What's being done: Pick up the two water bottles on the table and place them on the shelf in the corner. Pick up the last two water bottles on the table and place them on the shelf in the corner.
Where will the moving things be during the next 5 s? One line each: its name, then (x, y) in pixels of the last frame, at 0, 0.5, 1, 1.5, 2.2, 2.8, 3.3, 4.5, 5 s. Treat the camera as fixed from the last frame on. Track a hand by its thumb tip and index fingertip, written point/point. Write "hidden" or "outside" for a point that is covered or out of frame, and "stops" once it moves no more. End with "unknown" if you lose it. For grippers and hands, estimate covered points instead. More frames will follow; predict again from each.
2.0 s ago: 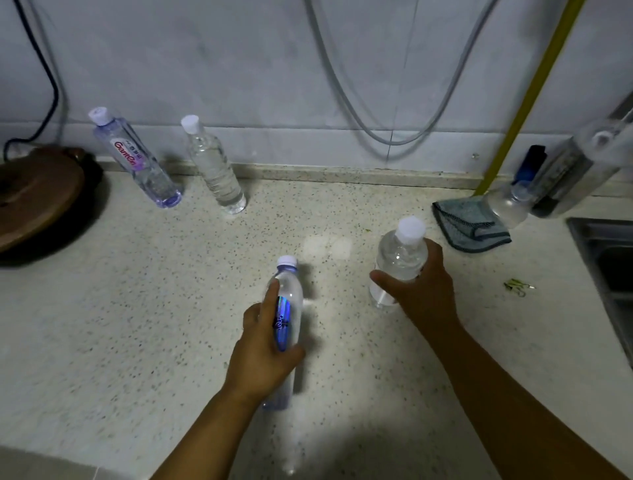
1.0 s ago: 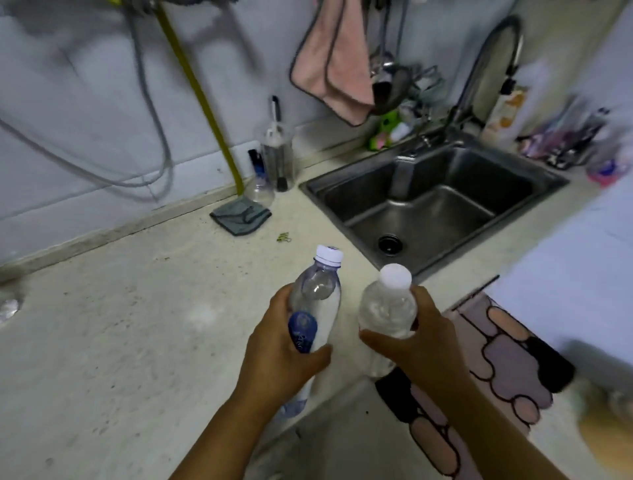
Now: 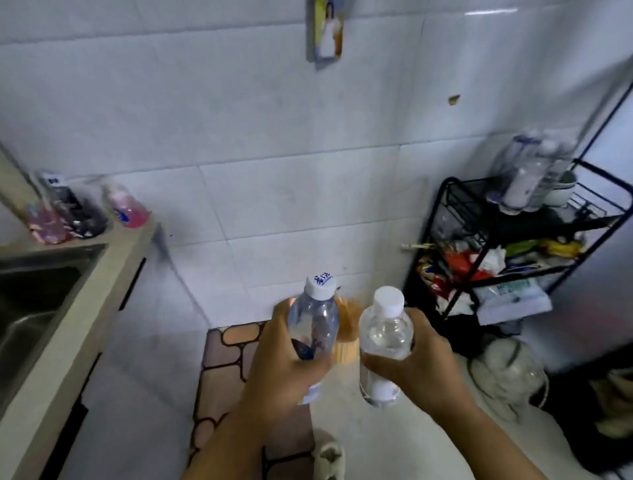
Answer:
blue-label water bottle: (313, 336) (433, 215) (523, 146) (508, 144) (495, 163) (493, 170) (493, 169) hidden hidden
clear white-label water bottle: (384, 346) (486, 228) (580, 163) (536, 161) (514, 173) (513, 177) (512, 177) hidden hidden
left hand: (330, 360)/(316, 309) (446, 235)/(434, 193) (536, 163)/(527, 133) (516, 157)/(509, 135) (496, 176)/(502, 154) (497, 180)/(498, 163) (495, 180)/(498, 161) (369, 304)/(348, 302) outside
right hand: (362, 359)/(384, 318) (466, 230)/(497, 211) (559, 165)/(588, 149) (519, 164)/(540, 152) (498, 175)/(521, 167) (497, 180)/(520, 175) (494, 180)/(522, 177) (389, 267)/(380, 264) outside

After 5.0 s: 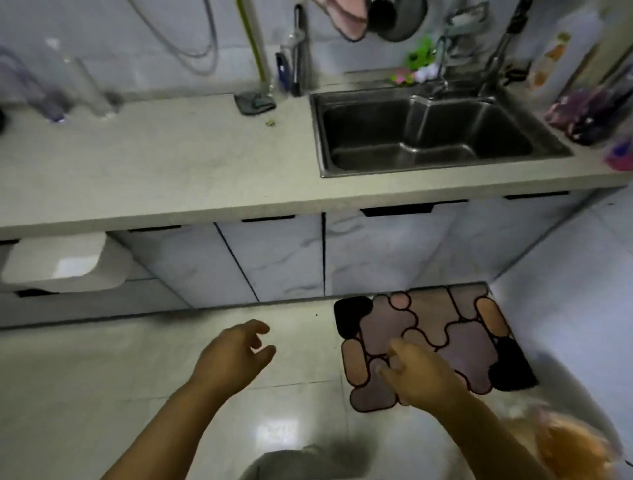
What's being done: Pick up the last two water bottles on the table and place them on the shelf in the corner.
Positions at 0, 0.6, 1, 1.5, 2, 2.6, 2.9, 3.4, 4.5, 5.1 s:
purple Ganten water bottle: (32, 87) (32, 87) (32, 87) (32, 87) (32, 87) (32, 87) (28, 82) (30, 89) (26, 249) (304, 357)
clear ribbed water bottle: (83, 81) (83, 81) (83, 81) (83, 81) (83, 81) (83, 81) (83, 80) (66, 90) outside outside
left hand: (277, 344)/(270, 324) (85, 311)/(78, 306) outside outside outside (8, 67)/outside (30, 75)/(2, 52) (21, 78)/(14, 67) outside (267, 383)/(310, 335)
right hand: (379, 357)/(386, 356) (177, 264)/(188, 256) (53, 218)/(64, 216) outside outside/(6, 108) (34, 66)/(56, 52) (52, 71)/(74, 59) (33, 77)/(56, 63) outside (245, 451)/outside

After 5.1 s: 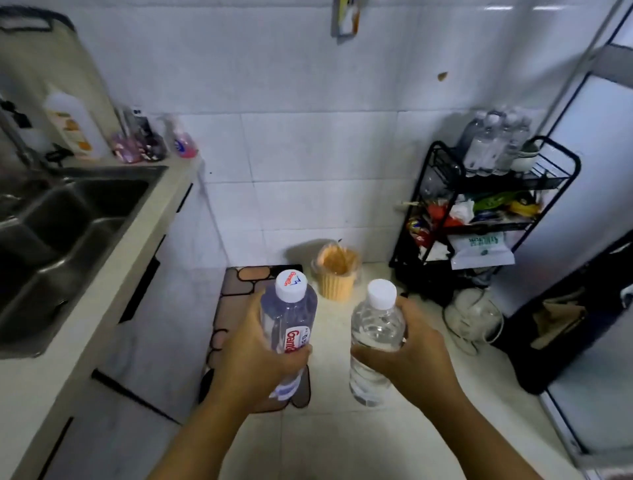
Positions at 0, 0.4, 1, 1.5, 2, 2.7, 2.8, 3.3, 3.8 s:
purple Ganten water bottle: (288, 335) (398, 222) (462, 141) (475, 103) (464, 130) (462, 139) stops
clear ribbed water bottle: (375, 342) (454, 244) (503, 149) (497, 115) (478, 136) (472, 148) stops
left hand: (306, 350)/(280, 301) (417, 228)/(403, 194) (477, 143)/(468, 116) (483, 103)/(480, 83) (470, 130)/(468, 117) (470, 135)/(467, 127) (469, 138)/(468, 128) (459, 142)/(466, 129) (457, 141)/(467, 126)
right hand: (349, 355)/(376, 307) (440, 237)/(463, 214) (494, 139)/(515, 122) (486, 107)/(508, 94) (467, 129)/(487, 120) (463, 139)/(484, 133) (464, 138)/(485, 134) (464, 143)/(482, 143) (461, 143)/(480, 143)

